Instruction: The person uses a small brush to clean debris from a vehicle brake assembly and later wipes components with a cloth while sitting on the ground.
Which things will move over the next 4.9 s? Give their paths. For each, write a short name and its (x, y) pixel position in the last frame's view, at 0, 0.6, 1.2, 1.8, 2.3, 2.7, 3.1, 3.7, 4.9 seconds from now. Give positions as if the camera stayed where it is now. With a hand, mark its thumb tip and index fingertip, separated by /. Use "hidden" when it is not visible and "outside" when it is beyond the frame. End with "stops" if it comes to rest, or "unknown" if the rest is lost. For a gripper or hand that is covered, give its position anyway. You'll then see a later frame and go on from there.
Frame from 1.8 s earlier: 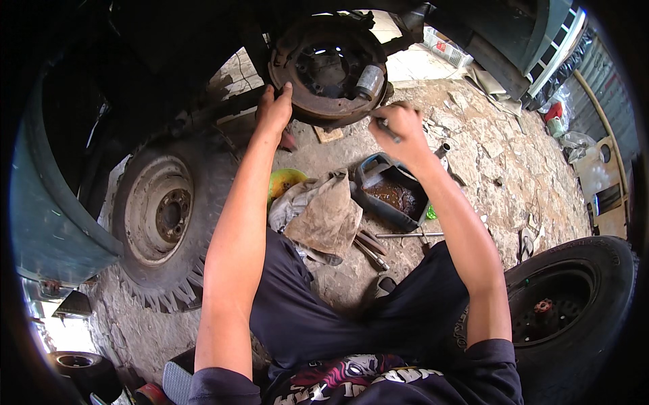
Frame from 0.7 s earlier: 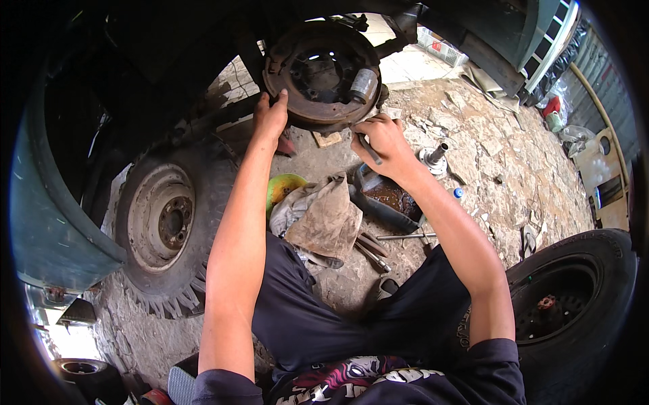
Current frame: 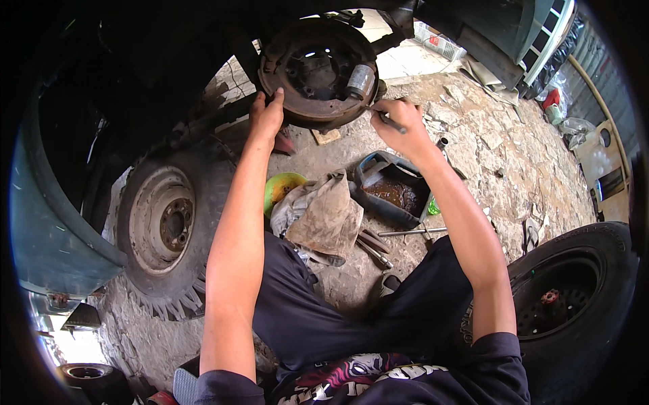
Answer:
thin metal chisel: (390, 123) (374, 138) (364, 150) (375, 140) (390, 127) (386, 131) (393, 125) stops
right hand: (376, 119)/(376, 119) (370, 130)/(371, 125) (359, 138)/(359, 130) (367, 134)/(366, 122) (369, 125)/(365, 116) (365, 128)/(360, 121) (372, 122)/(368, 117) (374, 119)/(371, 112) (383, 115)/(379, 107)

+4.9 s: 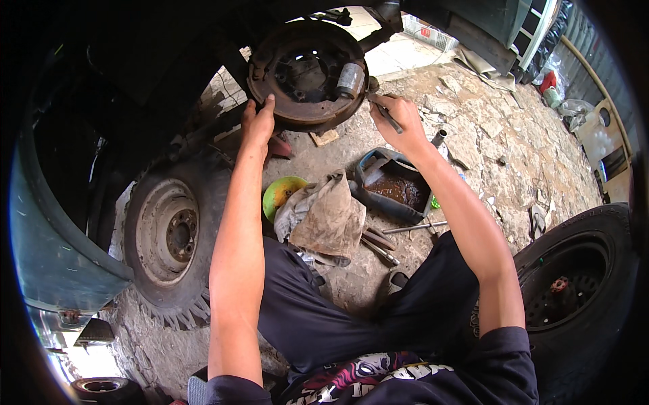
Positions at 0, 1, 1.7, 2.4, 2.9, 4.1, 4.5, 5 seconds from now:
thin metal chisel: (388, 117) (363, 146) (377, 127) (376, 120) (374, 120) (373, 116) (376, 109) (379, 104)
right hand: (375, 112)/(371, 105) (358, 131)/(353, 117) (355, 121)/(353, 114) (355, 120)/(351, 113) (352, 120)/(349, 114) (346, 120)/(346, 113) (350, 117)/(349, 110) (354, 111)/(354, 104)

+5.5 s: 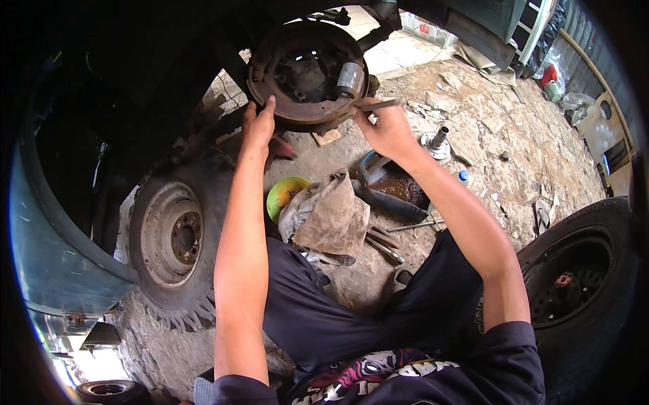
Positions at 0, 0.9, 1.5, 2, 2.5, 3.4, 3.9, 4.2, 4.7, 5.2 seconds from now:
thin metal chisel: (378, 105) (369, 136) (365, 134) (371, 126) (369, 133) hidden hidden hidden hidden hidden
wooden-handled wire brush: (383, 234) (383, 234) (383, 234) (383, 234) (383, 234) (383, 234) (383, 234) (383, 234) (372, 231) (403, 142)
left hand: (271, 97)/(253, 100) (315, 103)/(300, 90) (327, 113)/(312, 101) (327, 117)/(312, 100) (329, 117)/(315, 100) (265, 105)/(253, 113) (273, 114)/(255, 117) (282, 109)/(255, 112) (290, 105)/(268, 114) (284, 105)/(263, 109)
right hand: (359, 111)/(357, 105) (367, 119)/(364, 107) (360, 121)/(364, 107) (366, 117)/(367, 104) (367, 123)/(367, 110) (382, 226)/(379, 215) (385, 219)/(383, 212) (386, 215)/(389, 214) (380, 232)/(382, 230) (407, 151)/(414, 157)

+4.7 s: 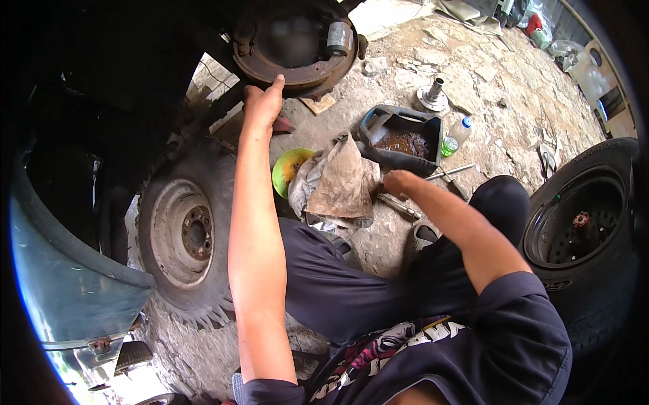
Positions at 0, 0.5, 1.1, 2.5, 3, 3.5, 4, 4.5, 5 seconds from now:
wooden-handled wire brush: (390, 188) (416, 86) (353, 107) (377, 82) (365, 96) (382, 79) (366, 99) (369, 95) (380, 79)
left hand: (288, 71)/(266, 85) (282, 72)/(260, 82) (277, 72)/(247, 89) (276, 74)/(247, 90) (277, 74)/(248, 89) (275, 73)/(256, 87) (275, 73)/(249, 89) stops
right hand: (397, 190)/(398, 188) (416, 100)/(423, 108) (318, 122)/(339, 116) (329, 100)/(350, 103) (317, 115)/(350, 107) (328, 105)/(362, 96) (313, 120)/(350, 110) (324, 103)/(341, 101) (335, 83)/(335, 85)

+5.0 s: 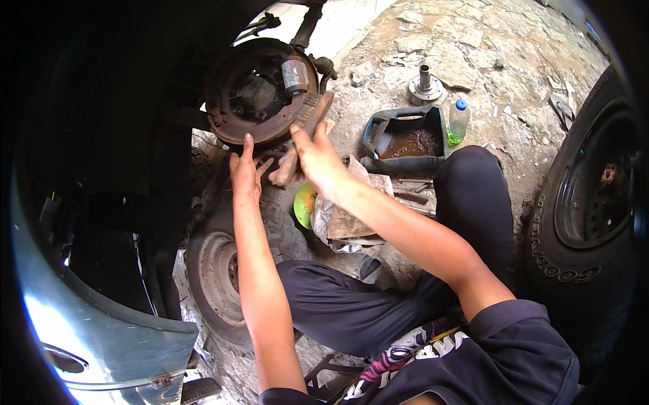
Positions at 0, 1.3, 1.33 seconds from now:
wooden-handled wire brush: (307, 128) (306, 152) (308, 142)
right hand: (294, 130)/(300, 128) (290, 179)/(325, 145) (292, 171)/(328, 137)

